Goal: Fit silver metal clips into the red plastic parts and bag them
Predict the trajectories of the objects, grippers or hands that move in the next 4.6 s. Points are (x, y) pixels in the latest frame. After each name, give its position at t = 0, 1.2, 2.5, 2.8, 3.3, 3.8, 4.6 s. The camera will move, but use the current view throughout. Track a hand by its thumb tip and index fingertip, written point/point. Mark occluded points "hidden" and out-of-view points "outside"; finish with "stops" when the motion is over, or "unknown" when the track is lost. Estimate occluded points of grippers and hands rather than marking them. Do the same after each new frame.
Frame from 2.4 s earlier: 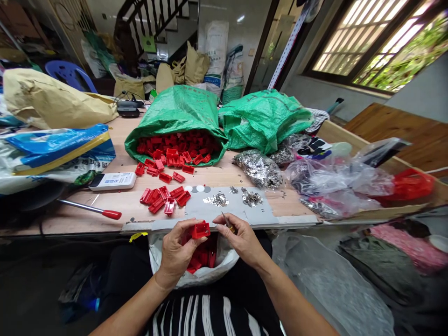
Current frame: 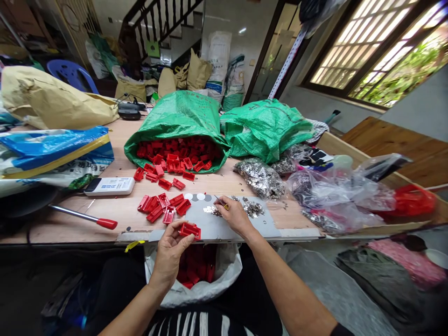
red plastic part: (190, 231) (199, 237) (198, 226) (198, 227) (197, 227) (198, 236) (202, 243)
small yellow-handled screwdriver: (223, 203) (214, 246) (210, 235) (210, 233) hidden hidden hidden
left hand: (193, 234)/(186, 221) (201, 238)/(201, 222) (200, 233)/(203, 223) (200, 233)/(203, 223) (200, 234)/(203, 224) (196, 229)/(193, 233) (201, 236)/(200, 240)
right hand: (218, 206)/(214, 205) (207, 250)/(202, 246) (211, 235)/(205, 233) (212, 235)/(205, 233) (209, 234)/(204, 233) (213, 244)/(205, 228) (217, 233)/(207, 233)

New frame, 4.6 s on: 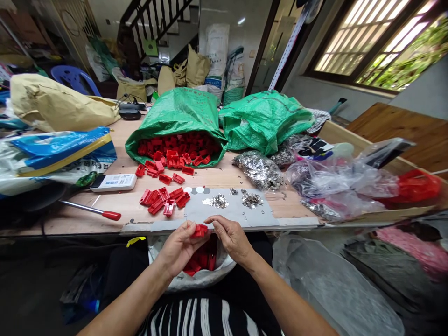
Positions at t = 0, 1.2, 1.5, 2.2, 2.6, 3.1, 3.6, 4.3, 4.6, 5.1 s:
red plastic part: (169, 208) (170, 207) (175, 212) (190, 219) (196, 223) (198, 223) (198, 228) (194, 228) stops
small yellow-handled screwdriver: hidden hidden hidden (212, 210) (214, 215) (219, 215) (217, 224) hidden hidden hidden
left hand: (198, 224)/(198, 228) (167, 210)/(166, 210) (177, 216)/(170, 215) (191, 222)/(193, 212) (197, 226)/(201, 217) (199, 228)/(198, 216) (203, 235)/(200, 221) (198, 233)/(194, 221) stops
right hand: (213, 221)/(205, 222) (204, 201)/(205, 200) (206, 200)/(205, 200) (202, 211)/(202, 213) (202, 217)/(204, 217) (208, 217)/(211, 219) (204, 230)/(208, 228) (240, 195)/(234, 192) (243, 200)/(240, 200) (238, 199)/(236, 196)

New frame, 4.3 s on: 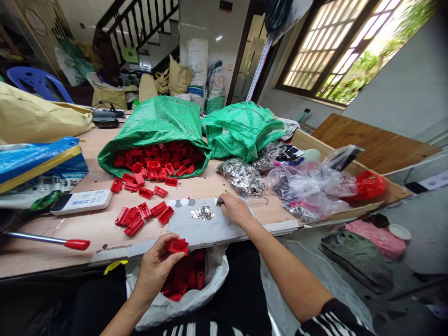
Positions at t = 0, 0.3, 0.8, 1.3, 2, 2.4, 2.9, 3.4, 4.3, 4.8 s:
red plastic part: (178, 246) (178, 246) (177, 246) (179, 246) (179, 247) (181, 243) (181, 244) (179, 246) (176, 237) (176, 239)
small yellow-handled screwdriver: hidden hidden hidden hidden hidden (229, 218) (203, 243) (204, 245) (195, 241) hidden
right hand: (224, 204)/(219, 201) (228, 209)/(224, 209) (223, 208)/(221, 205) (226, 212)/(226, 213) (228, 212)/(224, 212) (220, 218)/(219, 218) (194, 246)/(192, 248) (195, 245)/(188, 244) (191, 242)/(187, 243) (189, 242)/(187, 244)

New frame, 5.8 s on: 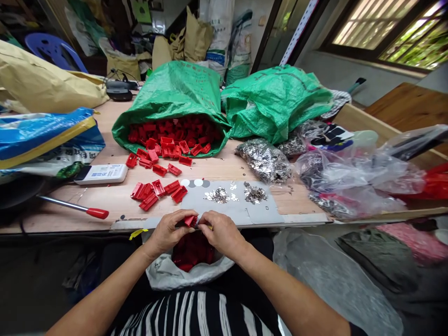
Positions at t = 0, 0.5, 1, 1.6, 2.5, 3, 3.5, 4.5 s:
red plastic part: (190, 221) (186, 223) (186, 230) (188, 232) hidden hidden hidden hidden
red plastic part: (179, 194) (179, 194) (179, 194) (179, 194) (179, 194) (179, 194) (180, 195) (192, 222)
small yellow-handled screwdriver: hidden hidden (207, 240) hidden hidden hidden hidden (223, 226)
left hand: (193, 228)/(198, 216) (194, 228)/(194, 217) (181, 221)/(183, 222) (184, 222)/(189, 224) (200, 246)/(199, 236) (177, 203)/(178, 191) (178, 193)/(178, 195) (196, 224)/(194, 205)
right hand: (201, 226)/(200, 226) (201, 227)/(196, 225) (196, 241)/(187, 221) (200, 237)/(190, 226) (221, 224)/(219, 217) (239, 200)/(238, 200) (244, 200)/(242, 200) (211, 225)/(211, 226)

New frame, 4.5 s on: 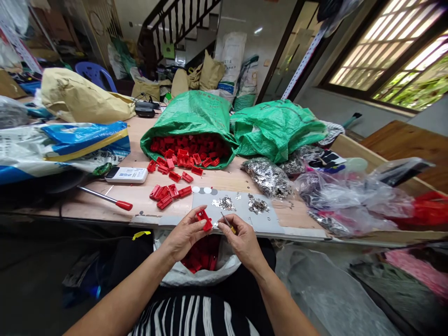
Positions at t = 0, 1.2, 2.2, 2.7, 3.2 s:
red plastic part: (204, 220) (206, 227) (211, 238) (211, 239) (206, 233)
small yellow-handled screwdriver: (230, 226) (231, 227) (225, 233) (225, 235) (221, 225)
left hand: (208, 221)/(206, 207) (209, 234)/(209, 220) (216, 245)/(218, 231) (220, 248)/(219, 230) (211, 240)/(207, 225)
right hand: (221, 223)/(219, 225) (219, 225)/(219, 226) (216, 234)/(221, 237) (218, 236)/(221, 237) (211, 226)/(213, 230)

